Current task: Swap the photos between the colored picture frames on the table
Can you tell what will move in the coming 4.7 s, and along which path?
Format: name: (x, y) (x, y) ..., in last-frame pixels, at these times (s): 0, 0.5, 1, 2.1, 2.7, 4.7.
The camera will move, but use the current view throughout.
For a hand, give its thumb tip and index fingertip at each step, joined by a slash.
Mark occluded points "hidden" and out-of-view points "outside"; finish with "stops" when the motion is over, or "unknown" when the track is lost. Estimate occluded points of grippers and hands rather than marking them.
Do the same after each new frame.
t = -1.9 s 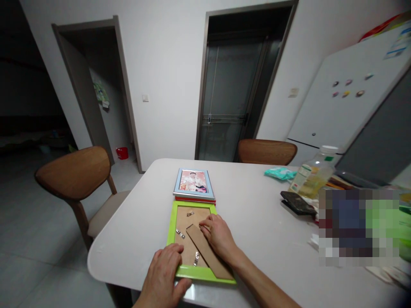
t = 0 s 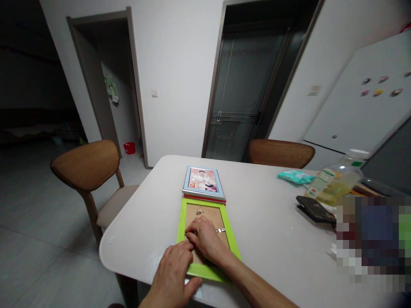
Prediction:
green picture frame: (206, 235) (206, 237) (205, 238) (231, 228) (291, 238) (284, 239)
light blue picture frame: (203, 181) (203, 181) (203, 181) (203, 181) (203, 181) (202, 247)
left hand: (196, 281)/(197, 258) (197, 279)/(196, 257) (196, 281)/(197, 262) (225, 269)/(221, 262) (270, 261)/(265, 234) (212, 290)/(224, 278)
right hand: (190, 232)/(187, 234) (200, 207)/(201, 209) (202, 206)/(202, 207) (234, 239)/(218, 232) (307, 234)/(303, 226) (228, 238)/(226, 219)

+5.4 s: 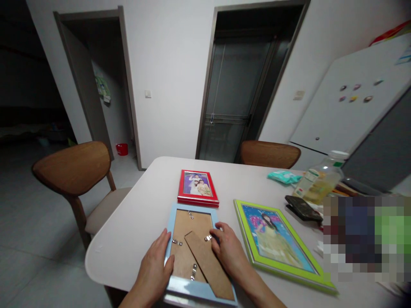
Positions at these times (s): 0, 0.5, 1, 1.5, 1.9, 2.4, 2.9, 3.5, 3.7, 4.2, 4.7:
light blue picture frame: (193, 250) (194, 249) (194, 252) (196, 252) (194, 250) (194, 249) (208, 241) (208, 245) (211, 243) (207, 243) (202, 245)
brown backing board with stand: (193, 246) (192, 248) (192, 248) (192, 248) (192, 248) (193, 248) (167, 243) (141, 241) (133, 240) stops
pink portrait photo: (199, 181) (199, 181) (199, 181) (199, 181) (199, 181) (199, 181) (199, 181) (206, 243) (207, 239) (167, 237) (167, 244)
left hand: (168, 255)/(171, 233) (167, 255)/(170, 233) (167, 256)/(169, 234) (167, 256)/(169, 234) (167, 256)/(169, 234) (169, 256)/(169, 235) (150, 232)/(151, 233) (142, 229)/(140, 216) (205, 265)/(198, 231) (149, 247)/(146, 230) (153, 273)/(159, 247)
right hand: (215, 238)/(208, 235) (176, 241)/(175, 242) (191, 219)/(189, 218) (192, 244)/(185, 226) (191, 268)/(187, 266) (201, 255)/(194, 238) (207, 243)/(204, 227) (230, 232)/(228, 216) (227, 230)/(227, 212) (227, 240)/(229, 223) (204, 241)/(201, 223)

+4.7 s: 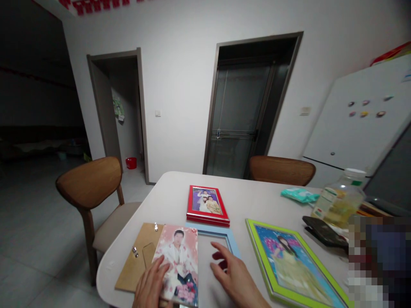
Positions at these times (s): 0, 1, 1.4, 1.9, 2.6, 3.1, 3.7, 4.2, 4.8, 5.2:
brown backing board with stand: (143, 257) (143, 257) (143, 257) (143, 257) (147, 256) (161, 260) (212, 264) (210, 261) (212, 265) (212, 265)
pink portrait photo: (177, 264) (219, 266) (218, 267) (215, 264) (213, 266) (216, 271) hidden hidden hidden hidden
left hand: (163, 296)/(169, 267) (197, 297)/(199, 266) unknown
right hand: (216, 263)/(211, 242) (231, 253)/(229, 234) (231, 252)/(227, 232) (228, 251)/(223, 234) (196, 267)/(193, 252) (184, 294)/(172, 260) (235, 304)/(223, 285) outside/(207, 303) (231, 257)/(227, 262) (230, 258)/(226, 262)

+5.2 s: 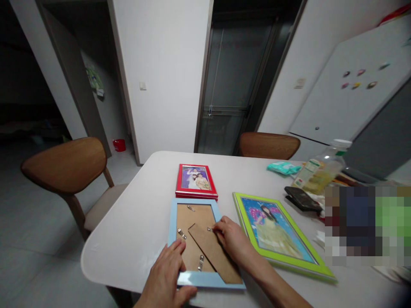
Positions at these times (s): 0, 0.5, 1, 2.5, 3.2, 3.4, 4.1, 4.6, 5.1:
light blue picture frame: (199, 240) (199, 239) (199, 241) (196, 244) (196, 246) (196, 244) (195, 236) (257, 223) (280, 226)
pink portrait photo: hidden hidden hidden hidden hidden hidden hidden (259, 223) (280, 224)
left hand: (189, 290)/(186, 272) (191, 289)/(186, 273) (187, 291)/(185, 273) (190, 299)/(187, 279) (188, 299)/(185, 279) (187, 296)/(186, 276) (186, 278)/(179, 274) (250, 249)/(229, 214) (262, 251)/(254, 225)
right hand: (216, 230)/(212, 233) (217, 226)/(212, 230) (217, 230)/(214, 233) (182, 234)/(179, 238) (192, 210)/(192, 214) (192, 208)/(193, 210) (217, 211)/(213, 210) (270, 221)/(268, 210) (299, 221)/(295, 213)

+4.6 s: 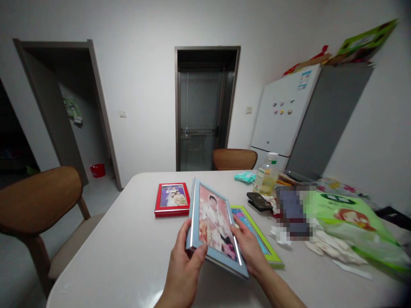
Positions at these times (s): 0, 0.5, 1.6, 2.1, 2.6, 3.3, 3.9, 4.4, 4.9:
light blue picture frame: (215, 226) (240, 228) (240, 232) stops
red picture frame: (173, 197) (173, 197) (179, 200) (169, 244) (167, 265) (170, 265) (169, 265) (169, 263) (170, 262)
pink portrait photo: (216, 225) (240, 226) (240, 230) stops
left hand: (205, 246)/(192, 221) (228, 252)/(222, 230) (169, 228)/(168, 215) (164, 229)/(161, 217) (145, 269)/(142, 243) (144, 267)/(143, 244) (143, 267)/(143, 246) (143, 268)/(143, 246) (144, 264)/(143, 243)
right hand: (229, 223)/(230, 215) (256, 221)/(254, 215) (194, 202)/(193, 202) (171, 269)/(173, 230) outside (188, 248)/(183, 250) (156, 255)/(156, 258) (164, 237)/(165, 235) (171, 269)/(160, 258)

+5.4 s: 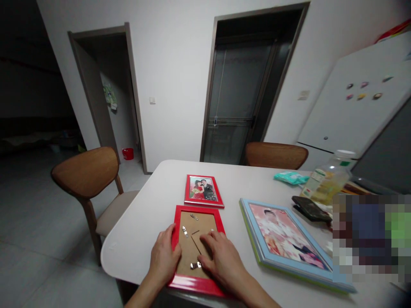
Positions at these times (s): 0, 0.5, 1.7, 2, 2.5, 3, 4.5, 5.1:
red picture frame: (202, 246) (206, 286) (211, 249) stops
brown backing board with stand: (200, 245) (193, 240) (142, 242) (142, 242) (142, 242) (142, 242) (142, 242) (149, 244)
purple family photo: hidden hidden (200, 229) (171, 235) (173, 241) (173, 239) (207, 246) (208, 246)
left hand: (176, 244)/(175, 226) (177, 229)/(179, 234) (210, 262)/(217, 232) (159, 241)/(152, 222) (150, 252)/(152, 240) (175, 274)/(182, 243) (189, 273)/(197, 248) (135, 280)/(142, 256)
right hand: (203, 256)/(199, 240) (203, 245)/(198, 230) (224, 233)/(229, 214) (230, 241)/(230, 224) (230, 243)/(227, 230) (190, 235)/(193, 213) (219, 232)/(218, 222) (151, 268)/(152, 243)

